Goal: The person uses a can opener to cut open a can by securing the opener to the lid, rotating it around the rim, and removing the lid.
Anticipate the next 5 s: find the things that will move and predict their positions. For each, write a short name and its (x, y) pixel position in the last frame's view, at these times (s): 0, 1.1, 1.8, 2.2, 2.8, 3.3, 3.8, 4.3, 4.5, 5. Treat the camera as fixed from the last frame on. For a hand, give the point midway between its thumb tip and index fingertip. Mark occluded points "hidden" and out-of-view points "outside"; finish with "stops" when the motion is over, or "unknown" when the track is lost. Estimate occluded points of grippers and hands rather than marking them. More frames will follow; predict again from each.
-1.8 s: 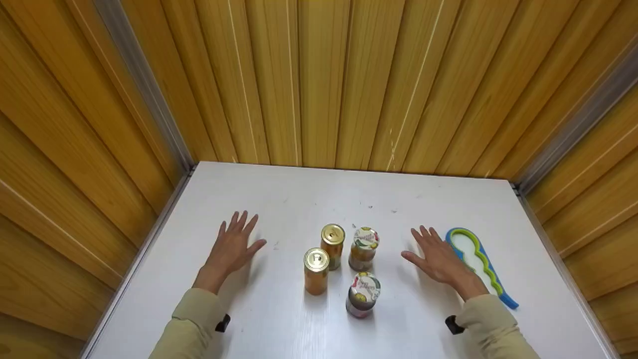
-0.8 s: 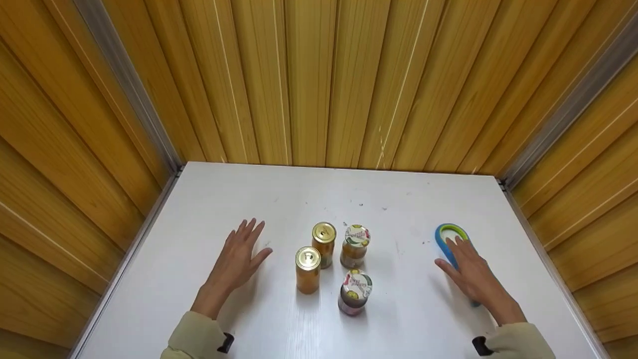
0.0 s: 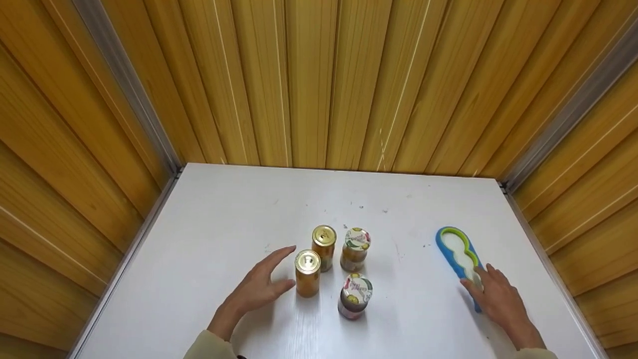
blue and green jar opener: (463, 261) (464, 261) (461, 260) (450, 250) (417, 235) (360, 248) (325, 281) (303, 292) (303, 292) (298, 280)
slim glass jar of orange jam: (308, 276) (307, 275) (307, 274) (307, 276) (306, 286) (307, 296) (306, 304) (307, 310) (309, 310) hidden
gold metal jar lid: (308, 261) (307, 262) (308, 262) (307, 265) (306, 274) (307, 284) (306, 288) (308, 293) (310, 293) (303, 281)
left hand: (300, 267) (316, 272) (316, 271) (317, 272) (315, 281) (317, 293) (318, 297) (319, 302) (322, 299) (313, 286)
right hand: (474, 277) (474, 287) (476, 287) (463, 280) (434, 268) (386, 280) (353, 307) (334, 318) (331, 318) (321, 306)

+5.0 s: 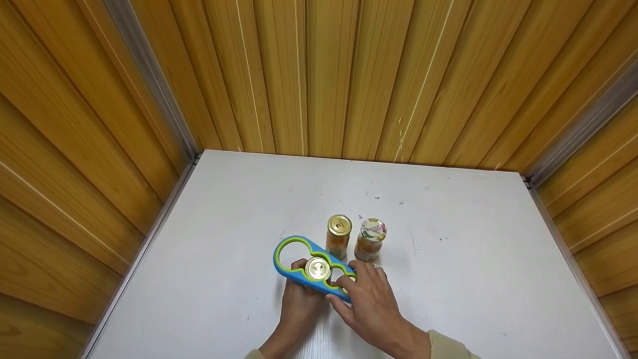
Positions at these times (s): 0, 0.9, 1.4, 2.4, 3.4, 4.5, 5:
blue and green jar opener: (316, 268) (311, 258) (310, 258) (310, 259) (296, 271) (293, 290) (294, 290)
gold metal jar lid: (317, 269) (312, 259) (312, 259) (311, 261) (299, 273) (297, 288) (297, 288)
left hand: (327, 275) (318, 263) (321, 263) (323, 270) (313, 283) unknown
right hand: (336, 295) (325, 286) (336, 286) (337, 267) (325, 276) (321, 287) (323, 287)

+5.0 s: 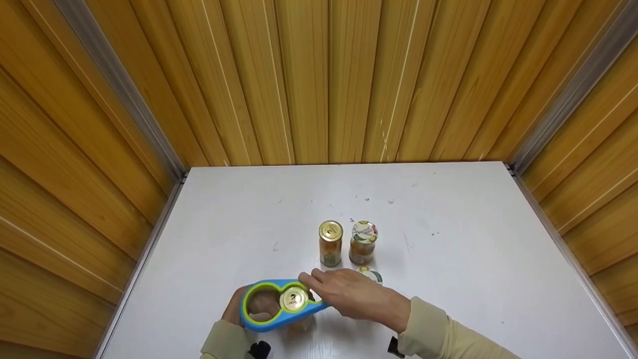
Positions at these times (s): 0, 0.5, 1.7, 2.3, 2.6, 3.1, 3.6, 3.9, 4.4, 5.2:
blue and green jar opener: (290, 301) (299, 279) (314, 270) (318, 269) (321, 267) (322, 267) (327, 266) (327, 266) (326, 263) (326, 270)
slim glass jar of orange jam: hidden (298, 313) (271, 241) (257, 215) (254, 210) (254, 204) (253, 202) (253, 205) stops
gold metal jar lid: (293, 299) (303, 278) (318, 270) (322, 269) (325, 268) (326, 268) (330, 267) (330, 266) (330, 264) (331, 270)
right hand: (319, 295) (330, 279) (344, 269) (352, 270) (353, 269) (354, 269) stops

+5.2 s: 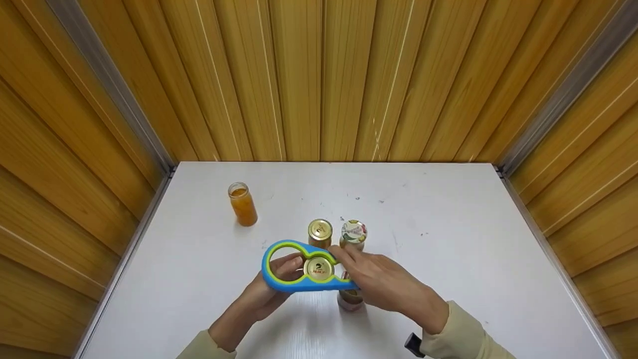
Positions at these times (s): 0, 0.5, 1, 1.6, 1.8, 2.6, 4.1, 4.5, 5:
blue and green jar opener: (313, 268) (309, 278) (310, 280) (310, 279) (316, 275) (373, 247) (452, 235) (455, 239) (455, 242)
gold metal jar lid: (318, 268) (314, 278) (317, 282) (301, 278) (293, 273) (269, 260) hidden (241, 231) (243, 237)
left hand: (315, 259) (318, 272) (322, 279) (307, 273) (301, 272) (273, 261) (240, 231) (250, 240) (250, 243)
right hand: (346, 271) (338, 280) (339, 288) (337, 289) (344, 284) (403, 260) (480, 255) (482, 258) (482, 261)

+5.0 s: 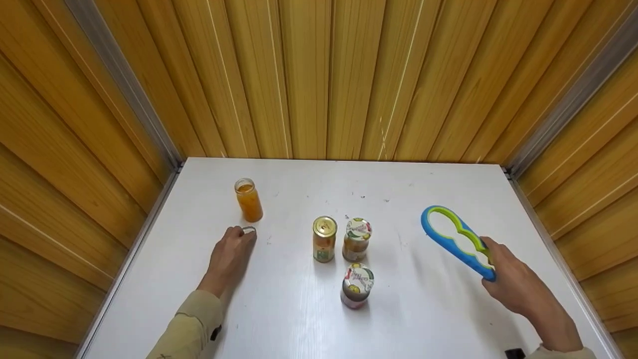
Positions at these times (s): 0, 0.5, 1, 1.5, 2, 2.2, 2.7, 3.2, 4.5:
blue and green jar opener: (461, 242) (461, 244) (462, 247) (460, 246) (455, 248) (452, 249) (452, 251) (449, 256) (394, 282)
slim jam jar with gold lid: (324, 239) (324, 239) (324, 239) (324, 239) (324, 239) (324, 239) (324, 237) (319, 243) (307, 291)
left hand: (255, 239) (259, 242) (260, 241) (262, 240) (289, 243) (306, 240) (334, 233) (331, 241) (321, 290)
right hand: (488, 262) (487, 264) (488, 268) (486, 267) (482, 269) (479, 269) (478, 272) (474, 276) (410, 296)

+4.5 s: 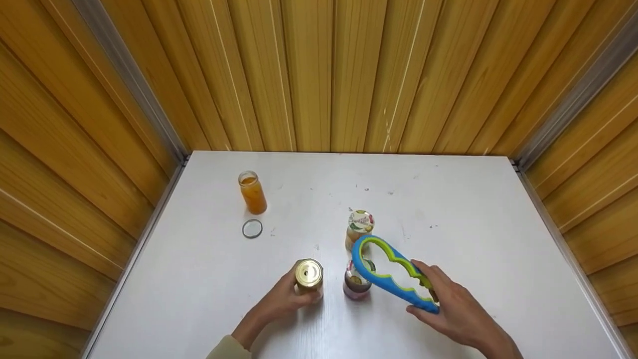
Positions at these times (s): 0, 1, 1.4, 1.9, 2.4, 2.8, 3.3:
blue and green jar opener: (396, 274) (305, 277) (297, 265) (298, 256) stops
slim jam jar with gold lid: (309, 282) (313, 281) (306, 271) (306, 262) stops
left hand: (323, 281) (327, 285) (321, 273) (316, 262) (308, 260) (318, 262) (319, 264)
right hand: (411, 288) (330, 288) (321, 276) (321, 269) (321, 272) (330, 268) (331, 271)

